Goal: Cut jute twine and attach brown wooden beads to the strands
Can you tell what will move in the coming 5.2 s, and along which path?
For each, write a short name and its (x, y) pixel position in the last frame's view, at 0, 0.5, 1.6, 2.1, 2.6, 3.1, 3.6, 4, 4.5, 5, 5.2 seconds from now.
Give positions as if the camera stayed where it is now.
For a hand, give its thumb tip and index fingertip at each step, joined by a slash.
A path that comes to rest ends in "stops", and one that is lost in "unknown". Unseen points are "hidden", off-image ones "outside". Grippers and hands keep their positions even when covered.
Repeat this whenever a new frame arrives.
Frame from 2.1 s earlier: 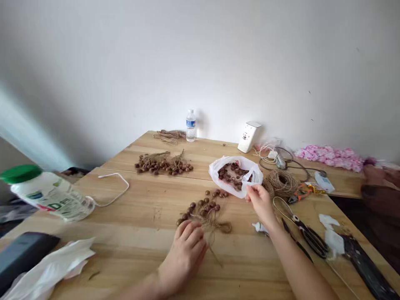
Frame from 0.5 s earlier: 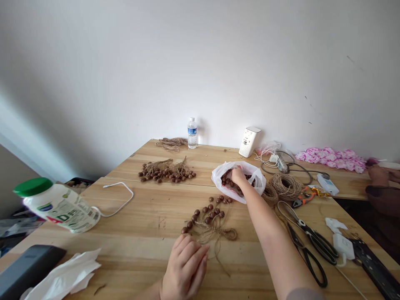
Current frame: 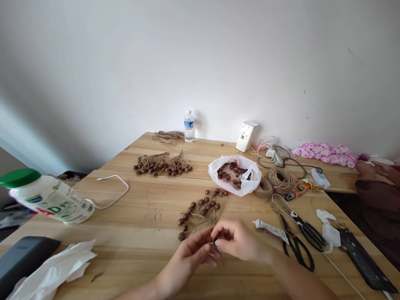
hollow brown wooden bead: (216, 242) (213, 244) (213, 250) (212, 247) (212, 248) (212, 245) (203, 225) (191, 213) (168, 193) (173, 194) (178, 200)
small brown bead cap: hidden hidden hidden hidden hidden (223, 244) (235, 221) (237, 219) (238, 219) (234, 218) (234, 218)
white glue tube: (273, 230) (273, 230) (273, 230) (273, 230) (273, 230) (273, 230) (273, 230) (273, 230) (273, 230) (266, 226) (264, 225)
left hand: (212, 246)/(219, 229) (212, 244)/(214, 239) (213, 249)/(215, 244) (212, 254)/(211, 242) (211, 256)/(211, 245) (213, 246)/(216, 244) (201, 229)/(202, 219) (190, 218)/(190, 208) (166, 194)/(167, 191) (170, 195)/(173, 192) (178, 199)/(181, 196)
right hand: (218, 240)/(211, 239) (215, 243)/(209, 239) (218, 253)/(208, 249) (217, 252)/(213, 246) (218, 251)/(211, 250) (220, 247)/(213, 245) (236, 220)/(232, 219) (240, 216)/(236, 221) (243, 218)/(235, 222) (249, 208)/(240, 202) (262, 230)/(258, 218)

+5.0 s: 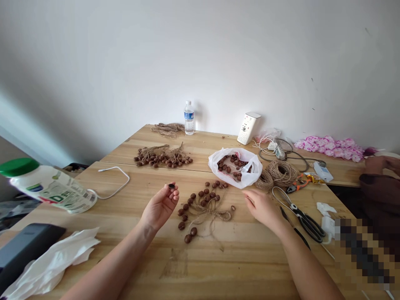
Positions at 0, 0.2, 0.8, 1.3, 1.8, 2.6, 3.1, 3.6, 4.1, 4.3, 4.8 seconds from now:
hollow brown wooden bead: (172, 186) (177, 192) (201, 218) (202, 219) (201, 220) stops
white glue tube: (264, 217) (262, 217) (226, 214) (216, 216) (215, 217) (220, 215) (221, 215) (221, 216) (222, 216) (222, 216) (218, 220)
left hand: (169, 187)/(172, 184) (177, 190)/(179, 187) (200, 217)/(203, 216) (200, 216)/(202, 217) (200, 217)/(202, 217) (200, 219)/(203, 220) (201, 219)/(204, 220) (201, 218)/(204, 219) (201, 218)/(205, 219) stops
right hand: (248, 200)/(239, 194) (260, 221)/(257, 210) (221, 219)/(219, 210) (217, 224)/(214, 215) (215, 224)/(213, 215) (215, 222)/(214, 215) (217, 221)/(214, 215) (217, 221)/(214, 215) (218, 222)/(215, 216) (217, 223)/(216, 217) (216, 223)/(214, 220)

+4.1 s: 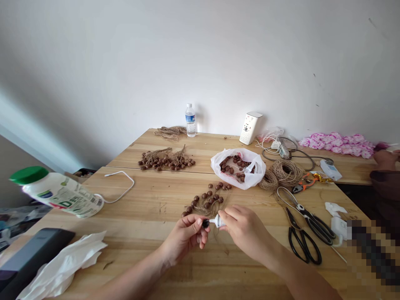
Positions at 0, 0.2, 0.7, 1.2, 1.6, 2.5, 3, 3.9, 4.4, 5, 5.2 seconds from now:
right hand: (222, 224)/(219, 219) (221, 225)/(219, 219) (219, 226)/(218, 223) (220, 224)/(218, 219) (223, 223)/(222, 221) (223, 221)/(223, 221) (224, 221)/(224, 223) (224, 222)/(223, 225) stops

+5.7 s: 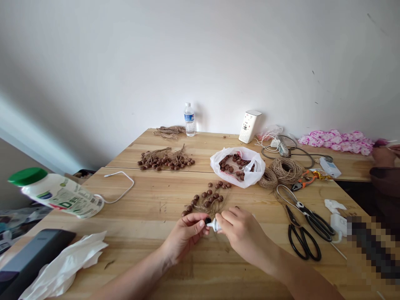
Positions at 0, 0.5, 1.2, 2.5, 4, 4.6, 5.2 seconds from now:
right hand: (224, 221)/(219, 223) (224, 221)/(219, 223) (224, 221)/(221, 224) (226, 221)/(222, 225) (228, 220)/(225, 228) stops

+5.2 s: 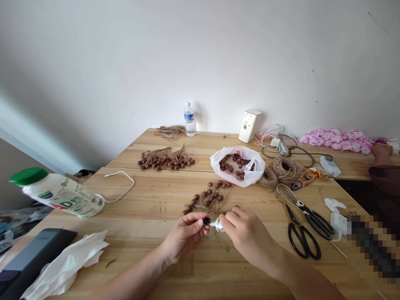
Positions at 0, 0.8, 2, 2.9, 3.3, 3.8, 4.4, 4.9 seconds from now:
hollow brown wooden bead: (207, 221) (207, 222) (188, 202) (194, 208) (208, 222) (217, 238) stops
white glue tube: (221, 225) (221, 225) (265, 197) (273, 212) stops
left hand: (204, 222)/(206, 216) (204, 222)/(206, 217) (185, 203)/(189, 200) (192, 209)/(196, 204) (205, 221)/(208, 218) (216, 233)/(218, 234) (219, 234)/(219, 239) (219, 235)/(219, 240)
right hand: (228, 221)/(226, 229) (228, 221)/(227, 230) (271, 202)/(264, 188) (240, 225)/(237, 230) (224, 213)/(221, 211) (221, 221)/(220, 217) (218, 231)/(216, 227) (220, 233)/(216, 231)

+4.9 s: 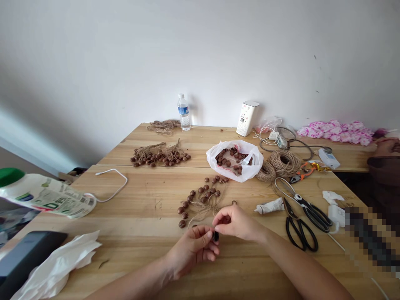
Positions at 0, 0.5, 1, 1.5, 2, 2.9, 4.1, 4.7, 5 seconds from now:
small brown bead cap: (234, 203) (234, 203) (234, 203) (234, 203) (234, 203) (234, 203) (235, 204) (228, 206) (230, 217)
right hand: (216, 229)/(213, 227) (217, 232)/(214, 229) (219, 233)/(215, 232) (220, 235)/(216, 233) (219, 235)/(216, 234) (219, 235)/(218, 235) (240, 206)/(237, 202) (232, 208)/(222, 207) (230, 221)/(221, 221)

